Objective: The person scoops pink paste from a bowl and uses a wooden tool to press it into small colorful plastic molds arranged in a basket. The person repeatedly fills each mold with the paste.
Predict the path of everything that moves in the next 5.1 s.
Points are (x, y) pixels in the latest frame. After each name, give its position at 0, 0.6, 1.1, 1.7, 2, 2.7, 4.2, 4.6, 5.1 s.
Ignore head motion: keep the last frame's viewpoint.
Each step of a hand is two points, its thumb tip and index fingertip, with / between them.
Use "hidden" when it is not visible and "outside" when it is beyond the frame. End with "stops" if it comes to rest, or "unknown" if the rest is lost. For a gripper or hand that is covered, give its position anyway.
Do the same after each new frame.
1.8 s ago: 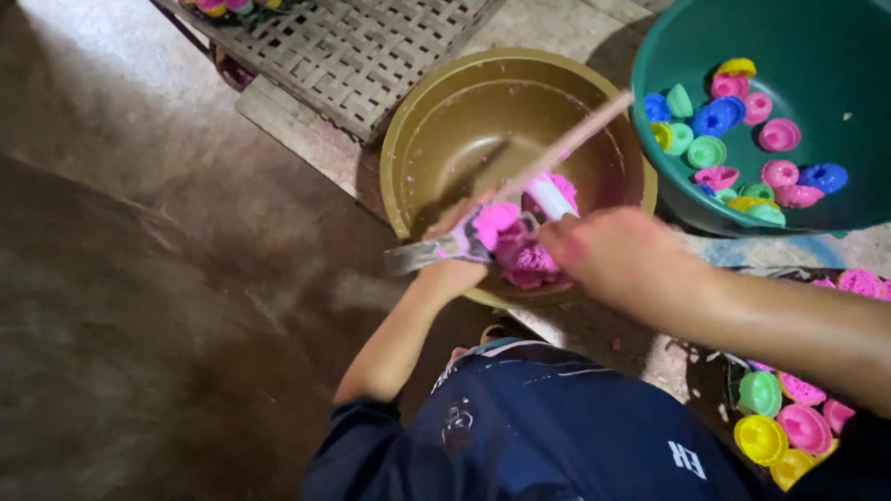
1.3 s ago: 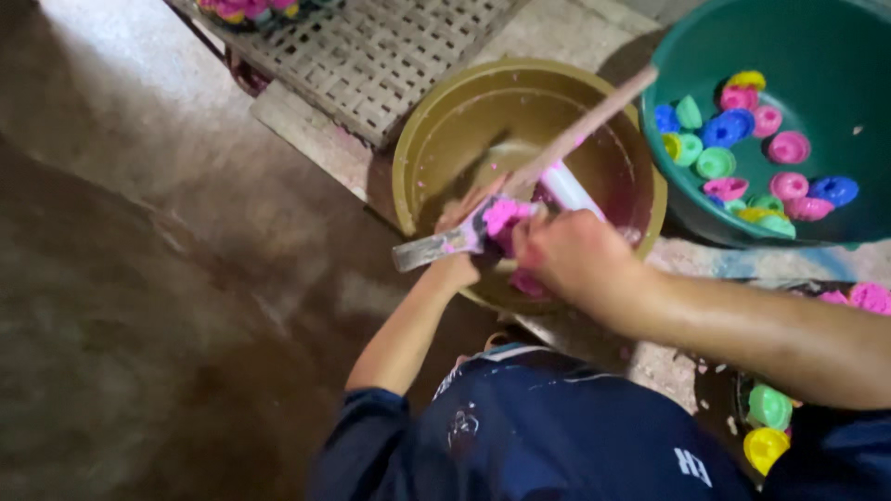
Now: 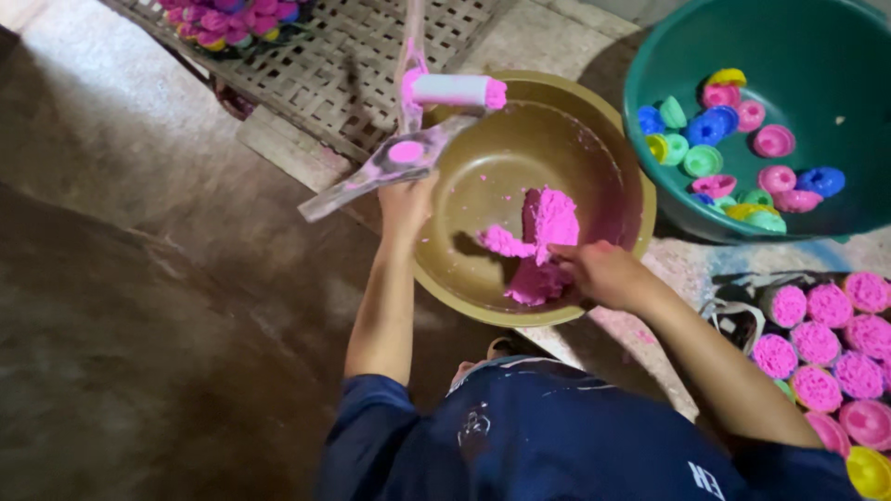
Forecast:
wooden hand press with brass tube: (409, 136) (800, 359) outside outside outside outside (866, 396) (864, 385) (866, 379)
wooden spatula stick: (536, 249) (586, 236) stops
left hand: (442, 168)/(436, 162) (705, 382)/(723, 341) outside (809, 393)/(827, 383) (759, 379)/(761, 378) (736, 440)/(760, 430) (805, 268)/(838, 270) (817, 249)/(850, 261) (824, 243)/(858, 256)
right hand: (565, 273)/(545, 244) outside outside outside outside outside outside/(846, 470) outside/(832, 451) outside/(838, 449)

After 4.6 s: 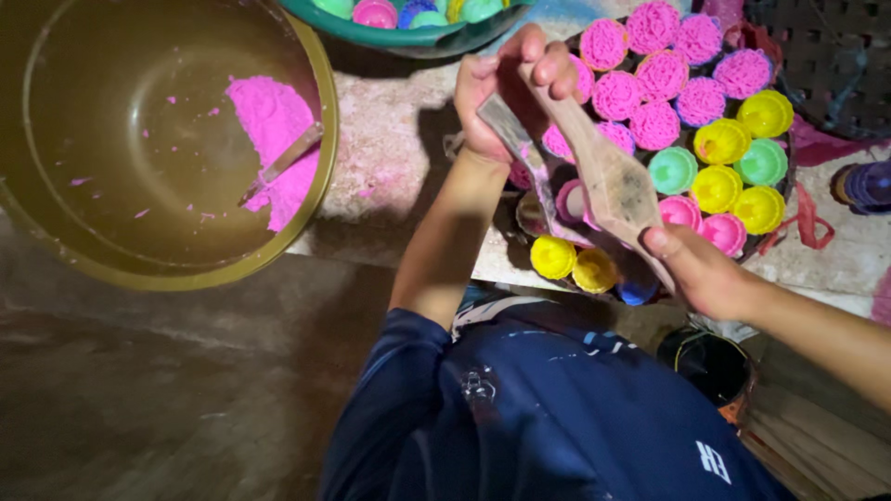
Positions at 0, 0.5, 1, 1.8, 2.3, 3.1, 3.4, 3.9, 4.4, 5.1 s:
wooden hand press with brass tube: (599, 195) (600, 186) (624, 179) (669, 163) (693, 178) (630, 204) (629, 202) stops
left hand: (490, 66)/(528, 65) (498, 51)/(537, 52) (519, 36)/(560, 34) (507, 221)/(526, 196) (525, 223)/(512, 217) (497, 91)/(540, 114) (500, 83)/(531, 114) (503, 84)/(533, 116) (504, 83)/(531, 114) (532, 164)/(564, 175)
right hand: (656, 232)/(614, 249) (655, 222)/(618, 245) (676, 215)/(639, 241) (715, 221)/(658, 213) (747, 248)/(678, 241) (689, 218)/(668, 273) (679, 222)/(675, 260) (680, 226)/(675, 268) (671, 220)/(669, 262) (683, 243)/(656, 249)

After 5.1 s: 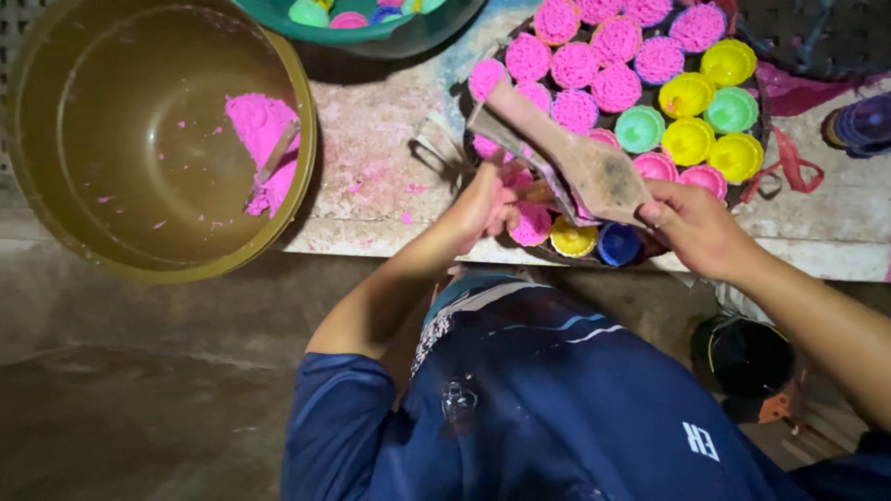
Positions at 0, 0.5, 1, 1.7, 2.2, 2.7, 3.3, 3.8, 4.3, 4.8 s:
wooden hand press with brass tube: (585, 177) (575, 189) (417, 489) outside (61, 351) (35, 347) outside (124, 326) (105, 311) (97, 303)
wooden spatula stick: (273, 164) (273, 164) (273, 164) (290, 187) (302, 203) (315, 243) (285, 219) (234, 278) (206, 279) (181, 290)
left hand: (493, 148)/(530, 157) (513, 260)/(515, 195) (410, 445)/(427, 409) outside (87, 338)/(39, 328) (61, 326)/outside outside (146, 349)/(119, 305) (134, 334)/(72, 287) (121, 321)/(53, 279)
right hand: (645, 206)/(626, 217) (639, 259)/(626, 207) outside/(506, 416) (9, 324)/outside (252, 239)/(259, 227) (253, 285)/(239, 269) (206, 282)/(215, 257) (125, 365)/(100, 351) (92, 365)/(60, 357) (46, 393)/(5, 374)

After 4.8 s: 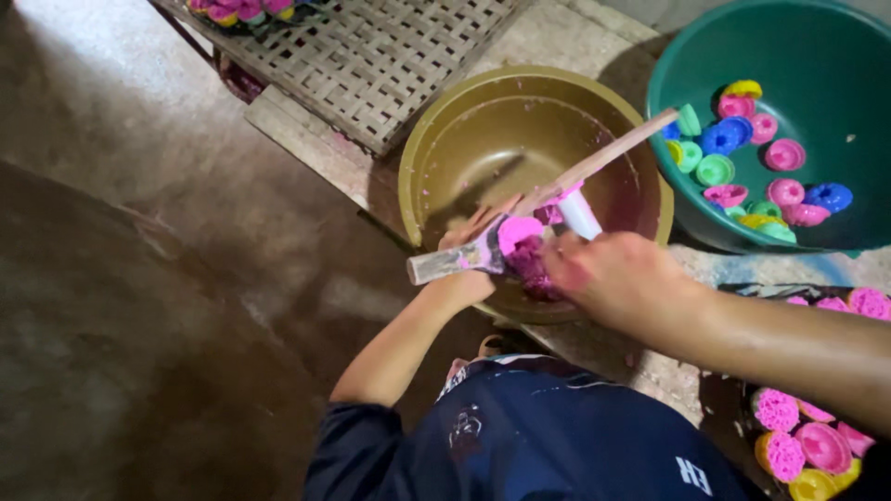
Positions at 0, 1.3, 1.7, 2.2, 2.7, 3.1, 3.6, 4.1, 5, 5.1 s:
wooden hand press with brass tube: (522, 225) (462, 156) (452, 134) (666, 272) (868, 499) outside outside outside outside outside
wooden spatula stick: (536, 253) (533, 231) (529, 230) (566, 243) (603, 256) stops
round basket of colorful molds: (835, 404) (835, 404) (835, 404) (835, 404) (835, 404) (835, 404) (835, 404) (821, 397) (835, 393) (862, 406)
left hand: (510, 244)/(529, 196) (484, 175)/(463, 132) (476, 155)/(427, 110) (607, 332)/(634, 307) (801, 493)/(810, 448) outside (737, 394)/(748, 354) (682, 375)/(686, 340) (751, 288)/(753, 271) (797, 322)/(805, 292)
right hand: (577, 264)/(545, 234) (568, 261)/(553, 231) (565, 255)/(552, 228) (817, 249)/(758, 169) outside outside outside outside outside outside

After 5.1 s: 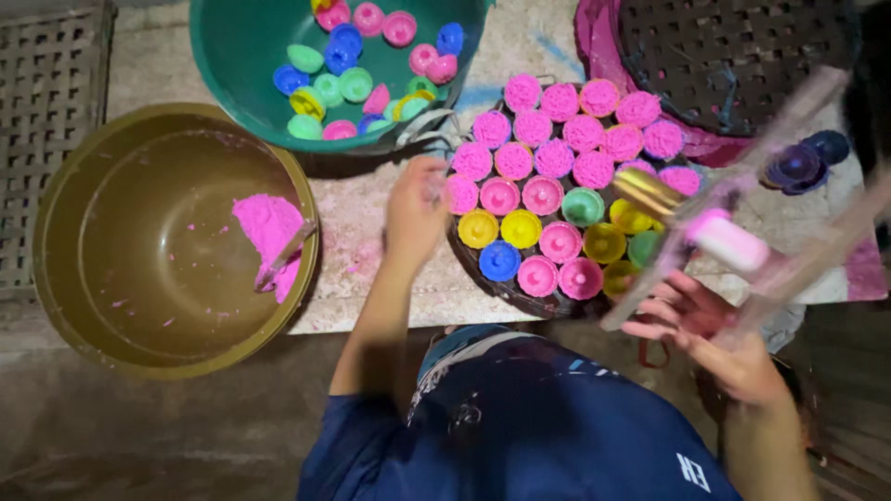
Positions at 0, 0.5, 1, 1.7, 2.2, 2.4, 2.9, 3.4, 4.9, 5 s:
wooden hand press with brass tube: (721, 239) (577, 216) (543, 227) (508, 203) (501, 204) (497, 188) (497, 185) (528, 175) (669, 212) (669, 213)
left hand: (455, 184)/(446, 153) (530, 223)/(535, 185) (408, 184)/(440, 133) (378, 148)/(400, 141) (382, 140)/(401, 134) (383, 128)/(401, 127) (390, 122)/(408, 113) (464, 148)/(491, 175) (464, 262)/(451, 250) (460, 258)/(452, 251)
right hand: (680, 339)/(669, 273) (649, 308)/(593, 254) (635, 241)/(600, 251) (574, 222)/(594, 245) (556, 219)/(568, 244) (551, 211)/(557, 228) (555, 204)/(569, 234) (578, 200)/(555, 197) (693, 281)/(641, 243) (693, 279)/(640, 243)

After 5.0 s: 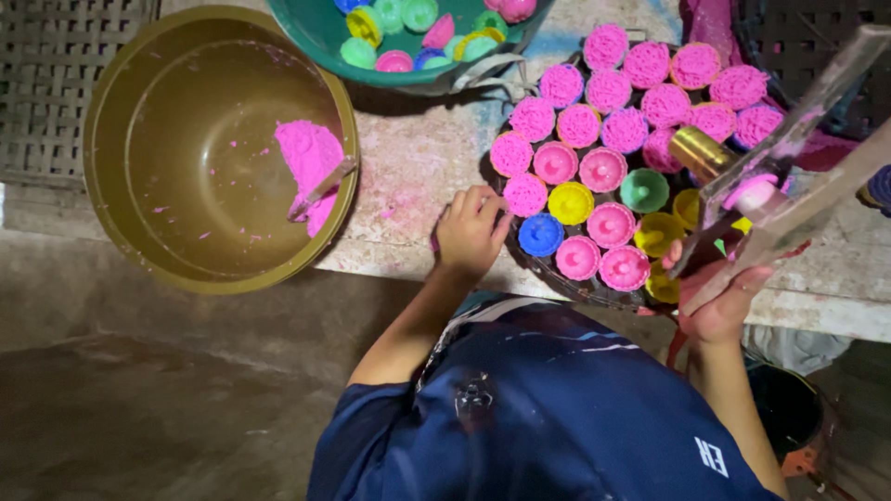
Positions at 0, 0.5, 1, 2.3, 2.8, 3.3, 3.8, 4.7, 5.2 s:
wooden hand press with brass tube: (759, 198) (728, 179) (624, 109) (596, 105) (603, 86) (642, 77) (592, 316) (222, 369) (118, 287)
wooden spatula stick: (323, 188) (323, 188) (323, 188) (323, 188) (323, 188) (323, 188) (323, 188) (323, 188) (303, 204)
left hand: (509, 217)/(503, 208) (518, 172)/(528, 154) (497, 22)/(527, 31) (499, 16)/(512, 31) outside/(524, 17) (547, 149)/(554, 99) (697, 366)/(743, 386) (208, 392)/(216, 355) (159, 283)/(132, 264)
right hand: (772, 276)/(713, 228) (763, 257)/(694, 218) (689, 124)/(679, 188) (644, 122)/(661, 171) (657, 111)/(666, 145) (683, 118)/(674, 143) (683, 360)/(693, 270) (338, 296)/(298, 291) (292, 217)/(259, 207)

